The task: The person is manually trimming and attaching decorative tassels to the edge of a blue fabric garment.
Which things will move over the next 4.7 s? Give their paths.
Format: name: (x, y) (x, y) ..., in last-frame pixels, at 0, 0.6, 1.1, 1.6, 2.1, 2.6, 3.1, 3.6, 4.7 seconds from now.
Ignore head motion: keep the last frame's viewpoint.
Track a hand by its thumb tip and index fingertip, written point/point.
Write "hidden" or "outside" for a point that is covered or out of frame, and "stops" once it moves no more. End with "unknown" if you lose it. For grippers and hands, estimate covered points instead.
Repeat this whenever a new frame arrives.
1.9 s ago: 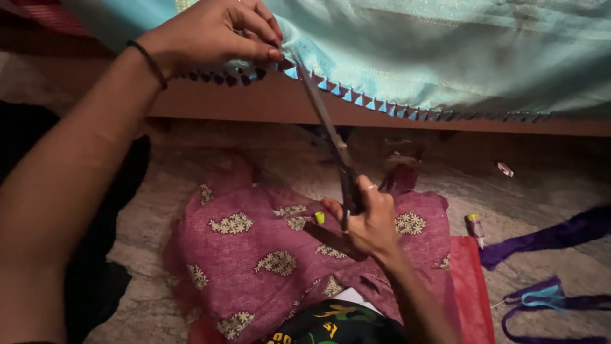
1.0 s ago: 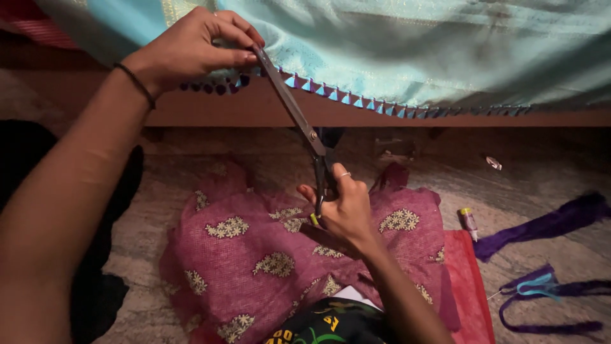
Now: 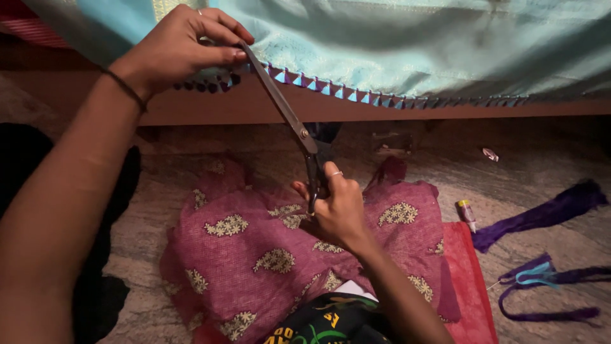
right hand: (299, 184)/(319, 187) (298, 191)/(320, 189) (298, 189)/(319, 191) (300, 188)/(320, 192) (293, 195)/(317, 194) (299, 188)/(314, 191) (300, 188)/(317, 192) (299, 194)/(324, 196) (301, 189)/(329, 190)

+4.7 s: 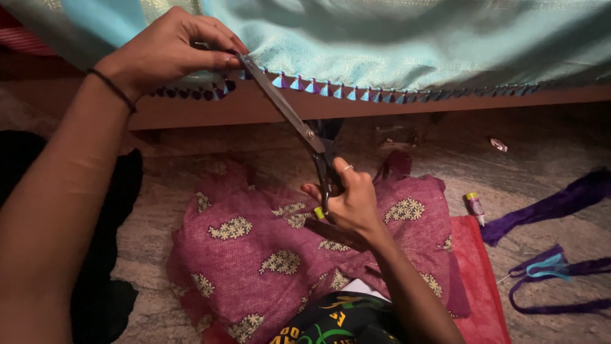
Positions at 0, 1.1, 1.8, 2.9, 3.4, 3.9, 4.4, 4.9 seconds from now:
large black-handled scissors: (309, 135) (330, 174) (335, 256) (340, 262) (339, 258) (342, 258) stops
light blue fabric with tasselled edge: (336, 43) (327, 41) (316, 42) (322, 46) (323, 53) (321, 55) (322, 55) (313, 59)
left hand: (234, 65)/(243, 60) (242, 157)/(239, 152) (189, 89)/(230, 78) (203, 105)/(235, 94) (198, 104)/(235, 88) (204, 104)/(238, 94) (189, 110)/(215, 96) (166, 120)/(195, 89)
right hand: (304, 187)/(332, 188) (337, 218)/(357, 211) (369, 282)/(363, 259) (377, 290)/(367, 271) (376, 279)/(361, 267) (374, 280)/(364, 269) (378, 278)/(366, 268) (379, 278)/(369, 268)

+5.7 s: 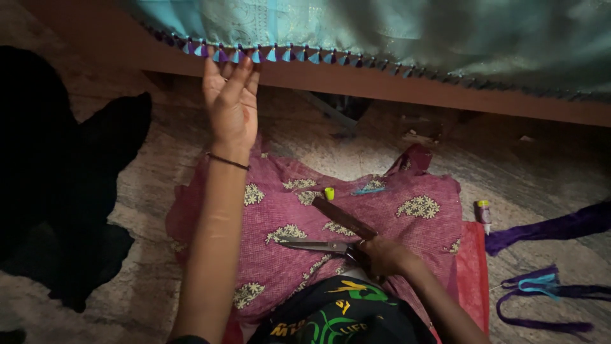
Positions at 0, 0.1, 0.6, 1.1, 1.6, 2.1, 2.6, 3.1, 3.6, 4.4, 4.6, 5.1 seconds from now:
large black-handled scissors: (336, 247) (336, 247) (338, 247) (335, 248) (334, 246) (321, 243) stops
light blue fabric with tasselled edge: (348, 29) (348, 29) (353, 22) (337, 23) (329, 26) (336, 17) (336, 6) outside outside (370, 19) (380, 20) (409, 17)
left hand: (245, 65)/(217, 35) (245, 64)/(218, 37) (191, 73)/(198, 63) (109, 64)/(131, 35) (59, 84)/(73, 44) (56, 77)/(61, 33) (57, 67)/(64, 28) (62, 69)/(75, 31) (224, 50)/(277, 42) (230, 55)/(271, 33) (222, 57)/(262, 44) (306, 67)/(347, 52)
right hand: (374, 271)/(366, 257) (374, 271)/(365, 258) (375, 269)/(364, 257) (372, 269)/(360, 257) (360, 255)/(350, 245) (299, 81)/(287, 65) (304, 78)/(298, 76) (351, 76)/(319, 63) (345, 71)/(320, 60) (435, 102)/(412, 86) (480, 122)/(461, 98) (518, 133)/(497, 116)

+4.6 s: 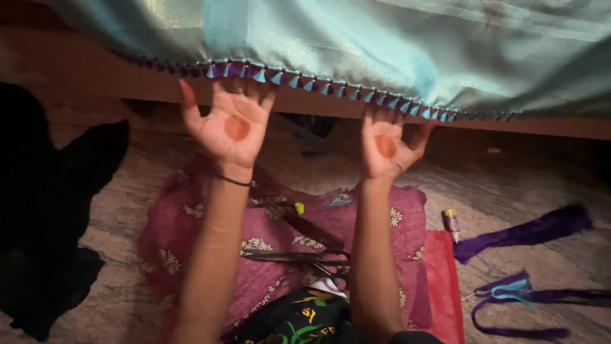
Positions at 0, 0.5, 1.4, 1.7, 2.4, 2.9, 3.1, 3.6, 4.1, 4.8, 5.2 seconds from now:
light blue fabric with tasselled edge: (325, 43) (351, 38) (391, 45) (391, 41) (396, 42) (407, 47) (411, 50) (410, 57) (408, 51) (391, 47) (391, 48)
left hand: (182, 89)/(219, 74) (263, 90)/(301, 73) (333, 99)/(373, 90) (345, 99)/(393, 87) (380, 101)/(420, 100) (371, 106)/(407, 102) (367, 106)/(402, 101) (359, 112)/(396, 107) (363, 113)/(397, 108) (362, 120)/(400, 117) (361, 119)/(401, 116)
right hand: (433, 124)/(414, 104) (468, 131)/(447, 117) (541, 149)/(523, 131) (563, 153)/(545, 125) outside outside outside outside outside/(599, 137) (569, 131)/(568, 127) (571, 124)/(568, 123)

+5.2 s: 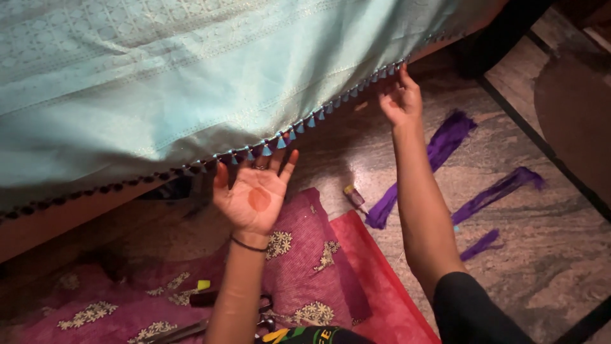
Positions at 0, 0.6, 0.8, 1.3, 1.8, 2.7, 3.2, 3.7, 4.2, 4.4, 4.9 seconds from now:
light blue fabric with tasselled edge: (220, 76) (218, 75) (217, 76) (219, 77) (216, 77) (216, 75) (212, 79) (211, 84) (214, 84) (215, 83) (205, 83)
left hand: (216, 166)/(252, 143) (215, 165)/(249, 145) (215, 166)/(251, 144) (215, 166)/(249, 145) (217, 168)/(247, 150) (217, 168)/(251, 143) (220, 161)/(249, 138) (265, 126)/(287, 116) (266, 124)/(291, 111) (266, 123)/(290, 108) (263, 123)/(290, 106)
right hand: (405, 66)/(402, 66) (402, 69)/(400, 62) (399, 67)/(402, 59) (398, 70)/(412, 68) (391, 89)/(395, 83) (418, 73)/(389, 64) (432, 95)/(408, 83) (442, 83)/(417, 89) (402, 81)/(409, 66) (393, 85)/(408, 66) (381, 86)/(374, 81)

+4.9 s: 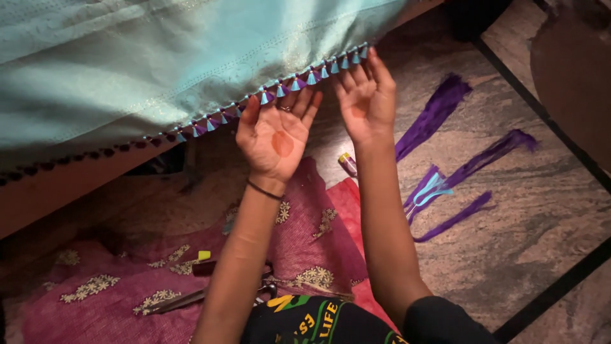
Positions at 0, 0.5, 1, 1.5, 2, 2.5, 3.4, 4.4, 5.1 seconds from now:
large black-handled scissors: (202, 295) (202, 295) (202, 295) (202, 295) (202, 295) (188, 305) (458, 153) (450, 143) (438, 141)
light blue fabric with tasselled edge: (186, 59) (186, 63) (188, 62) (186, 64) (178, 51) (175, 61) (201, 50) stops
left hand: (250, 100)/(277, 80) (270, 91)/(292, 73) (270, 89)/(298, 69) (281, 91)/(297, 91) (326, 85)/(319, 79) (318, 81)/(312, 80) (333, 76)/(327, 76) (331, 77)/(330, 85) (329, 78)/(325, 86)
right hand: (374, 57)/(367, 53) (338, 67)/(342, 56) (343, 80)/(342, 78) (335, 128)/(334, 122) (283, 289)/(282, 286) (247, 305)/(234, 297) (414, 197)/(420, 200) (409, 190)/(413, 195) (404, 187)/(406, 191)

